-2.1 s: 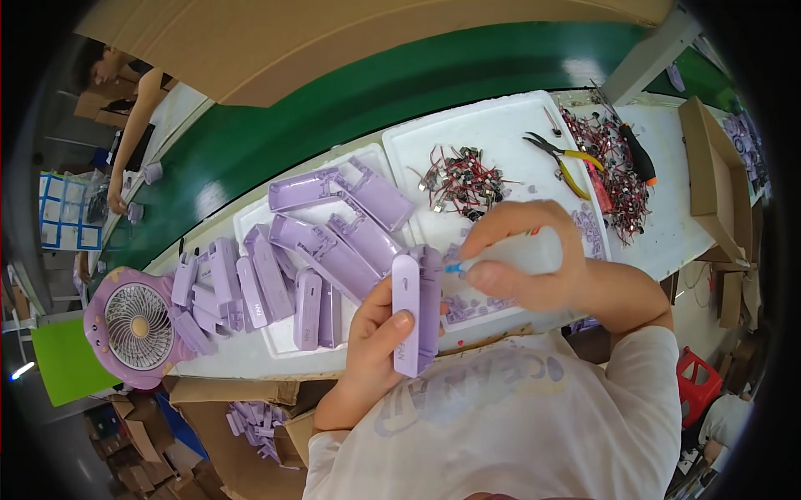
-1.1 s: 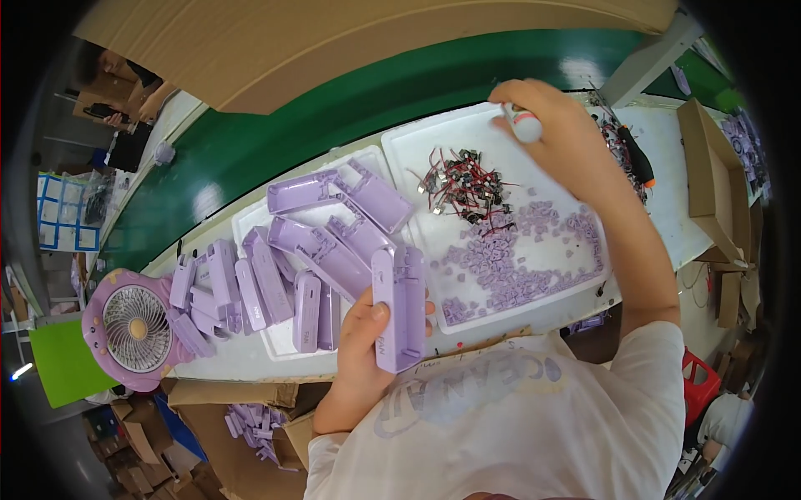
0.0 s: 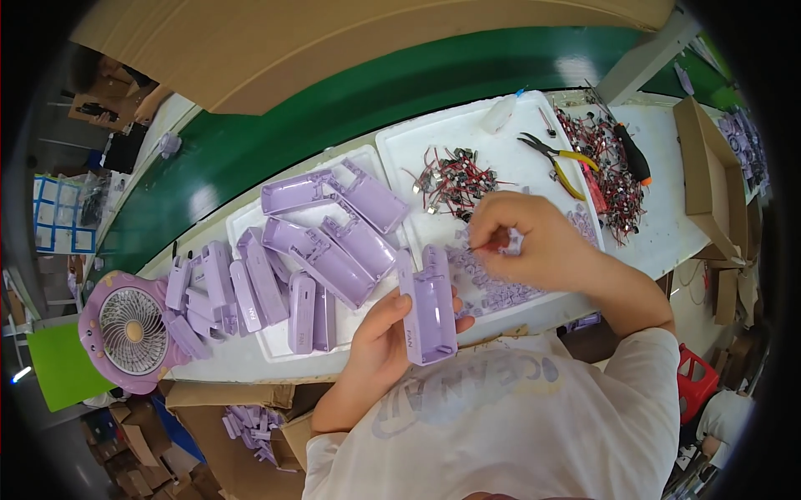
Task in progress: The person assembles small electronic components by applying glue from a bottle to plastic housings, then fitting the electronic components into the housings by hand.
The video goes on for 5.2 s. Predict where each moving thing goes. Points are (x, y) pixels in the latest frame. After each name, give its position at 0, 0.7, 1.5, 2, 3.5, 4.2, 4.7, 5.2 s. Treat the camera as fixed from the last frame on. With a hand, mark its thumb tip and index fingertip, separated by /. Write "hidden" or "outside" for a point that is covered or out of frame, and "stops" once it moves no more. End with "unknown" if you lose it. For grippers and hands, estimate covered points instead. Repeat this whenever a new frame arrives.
purple plastic housing: (427, 306) (428, 312) (430, 304) (427, 310) (422, 301) (440, 65) (577, 61) (577, 61)
purple plastic housing: (370, 197) (370, 197) (370, 197) (370, 197) (370, 197) (370, 197) (374, 188) (380, 311)
small electronic component with red wires: (496, 245) (418, 275) (420, 267) (411, 276) (408, 269) (456, 117) (474, 54) (474, 54)
left hand: (400, 295)/(442, 276) (401, 291)/(442, 273) (394, 282)/(433, 261) (398, 285)/(443, 266) (387, 274)/(431, 254) (374, 293)/(353, 264) (416, 311)/(406, 273) (351, 332)/(349, 264)
right hand: (485, 258)/(485, 247) (440, 275)/(444, 271) (442, 272)/(430, 255) (444, 274)/(436, 261) (435, 268)/(433, 256) (458, 91)/(462, 84) (396, 189)/(412, 180) (448, 258)/(459, 252)

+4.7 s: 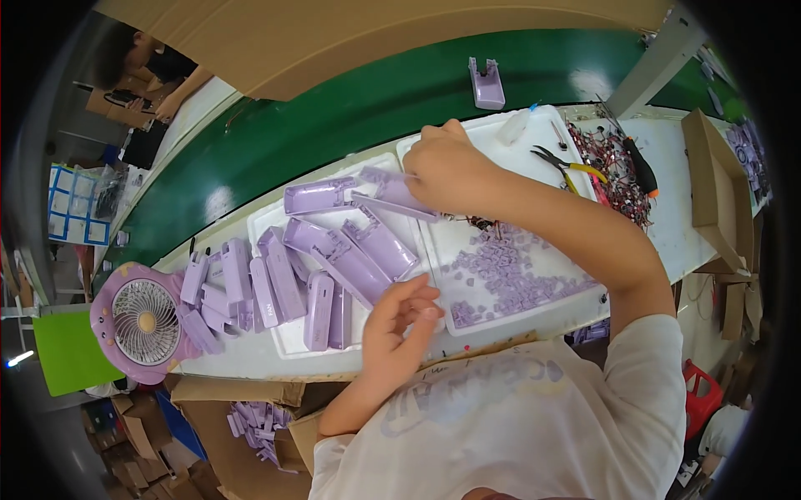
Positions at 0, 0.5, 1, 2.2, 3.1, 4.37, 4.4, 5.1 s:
white glue bottle with blue nozzle: (514, 126) (514, 126) (514, 126) (514, 126) (513, 133) (516, 263) (516, 264) (523, 119)
purple plastic housing: (396, 194) (398, 308) (440, 313) (442, 309) (442, 296) (430, 314) (430, 313) (396, 305)
left hand: (429, 314)/(421, 276) (369, 329)/(368, 265) (421, 336)/(421, 275) (460, 333)/(421, 269) (430, 306)/(430, 263) (418, 332)/(424, 270) (418, 332)/(424, 270) (342, 306)/(382, 262)
right hand: (414, 196)/(430, 188) (462, 264)/(472, 259) (451, 277)/(453, 270) (445, 299)/(447, 288) (524, 132)/(511, 116) (468, 287)/(466, 265) (468, 288)/(466, 268) (545, 138)/(526, 120)

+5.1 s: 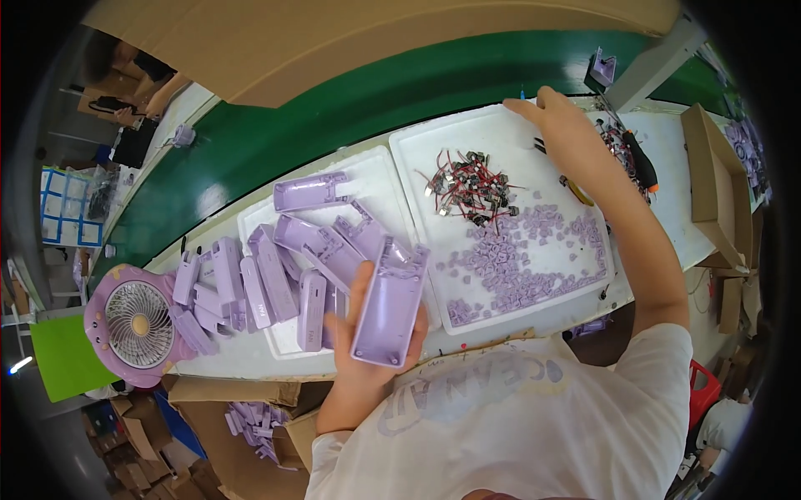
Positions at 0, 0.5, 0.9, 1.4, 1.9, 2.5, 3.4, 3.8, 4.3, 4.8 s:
purple plastic housing: (390, 305) (369, 310) (397, 301) (389, 290) (396, 296) (398, 300) (403, 309) (419, 334) (422, 322) (405, 285)
tiny purple plastic button: hidden hidden (436, 261) hidden hidden hidden (459, 273) (449, 289) (455, 290) hidden
left hand: (336, 305)/(376, 259) (411, 359)/(366, 267) (383, 323)/(409, 262) (350, 288)/(410, 261) (360, 287)/(412, 268) (357, 288)/(420, 274) (378, 324)/(431, 283) (460, 350)/(428, 283) (459, 340)/(423, 283) (383, 288)/(406, 270)
right hand: (544, 130)/(524, 111) (470, 259)/(467, 253) (452, 258)/(455, 253) (464, 278)/(448, 269) (467, 295)/(453, 285) (480, 284)/(467, 281) (478, 285)/(468, 276) (466, 298)/(466, 290) (467, 294)/(474, 281) (528, 132)/(514, 115)

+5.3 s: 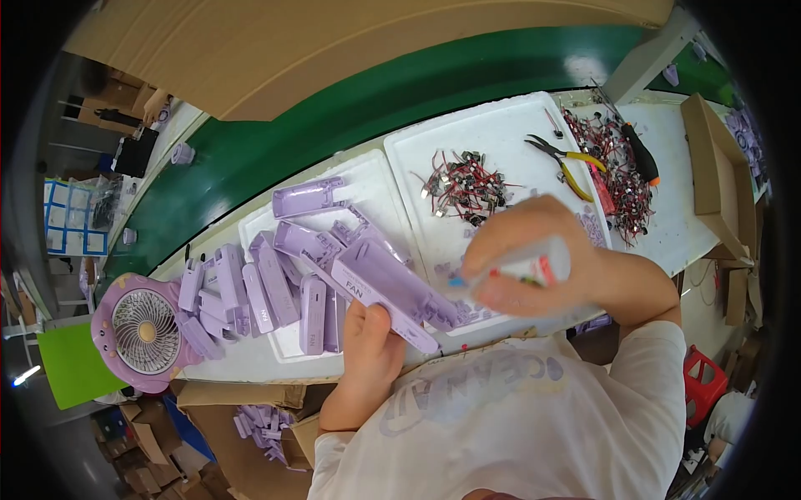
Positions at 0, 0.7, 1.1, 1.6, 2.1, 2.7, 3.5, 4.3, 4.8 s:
white glue bottle with blue nozzle: (523, 269) (507, 291) (522, 276) (538, 94) (543, 113) stops
purple plastic housing: (393, 296) (393, 299) (390, 298) (374, 302) (402, 297) (415, 296) (427, 296) stops
small electronic component with red wires: hidden hidden hidden hidden (424, 181) (441, 220) (439, 266) (433, 268) (433, 268)
left hand: (364, 310)/(392, 269) (382, 325)/(395, 270) (377, 322)/(386, 267) (367, 333)/(368, 274) (332, 314)/(382, 280) (381, 311)/(390, 287) (406, 310)/(406, 260) (411, 311)/(413, 257) (409, 311)/(414, 258)
right hand: (480, 288)/(476, 269) (458, 321)/(458, 307) (469, 301)/(470, 288) (543, 115)/(524, 101) (433, 195)/(449, 182) (451, 228)/(447, 219) (442, 262)/(438, 255) (444, 265)/(450, 264) (443, 267)/(452, 268)

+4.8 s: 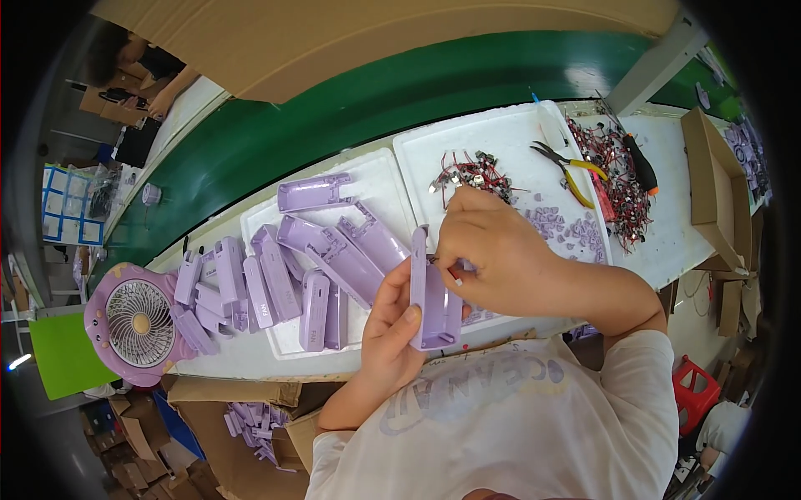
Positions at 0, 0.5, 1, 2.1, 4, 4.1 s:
purple plastic housing: (436, 295) (430, 285) (428, 282) (444, 78) (505, 62) (505, 62)
purple plastic housing: (314, 192) (314, 192) (314, 192) (314, 192) (383, 300) (385, 301)
small electronic component with red wires: (441, 265) (440, 266) (440, 267) (444, 67) (499, 48) (499, 48)
left hand: (416, 307)/(421, 256) (412, 293)/(417, 248) (411, 282)/(419, 243) (341, 283)/(327, 249) (412, 318)/(387, 271) (414, 320)/(388, 272)
right hand: (450, 265)/(460, 265) (444, 259)/(451, 261) (442, 253)/(445, 253) (451, 106)/(455, 102) (462, 275)/(464, 265) (461, 274)/(463, 266)

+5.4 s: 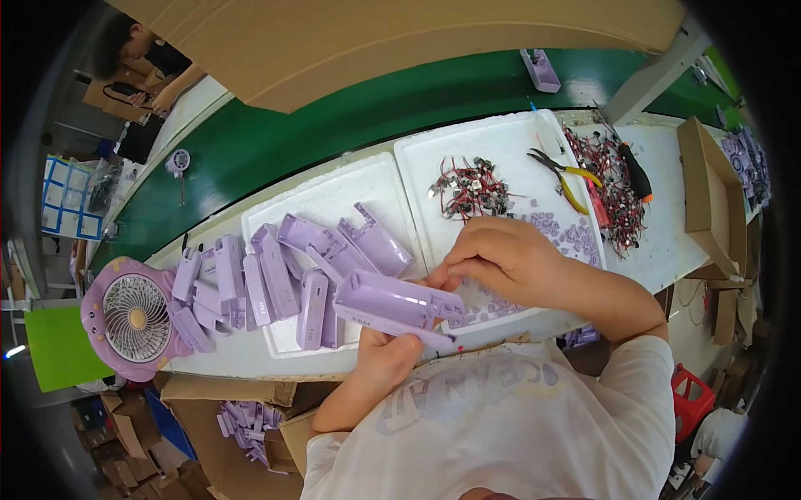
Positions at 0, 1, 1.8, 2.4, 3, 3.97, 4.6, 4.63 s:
white glue bottle with blue nozzle: (544, 131) (544, 131) (544, 131) (544, 132) (519, 215) (484, 283) (506, 258) (518, 243)
purple plastic housing: (397, 309) (405, 314) (419, 293) (404, 292) (396, 301) stops
left hand: (411, 334)/(421, 276) (438, 330)/(416, 277) (426, 309)/(417, 268) (399, 312)/(411, 267) (391, 322)/(393, 272) (399, 328)/(406, 296) (400, 321)/(394, 283) (399, 322)/(385, 280)
right hand: (461, 273)/(456, 264) (458, 298)/(459, 292) (493, 243)/(494, 239) (550, 144)/(538, 123) (511, 215)/(498, 215) (441, 306)/(456, 293) (458, 289)/(464, 275) (469, 263)/(473, 250)

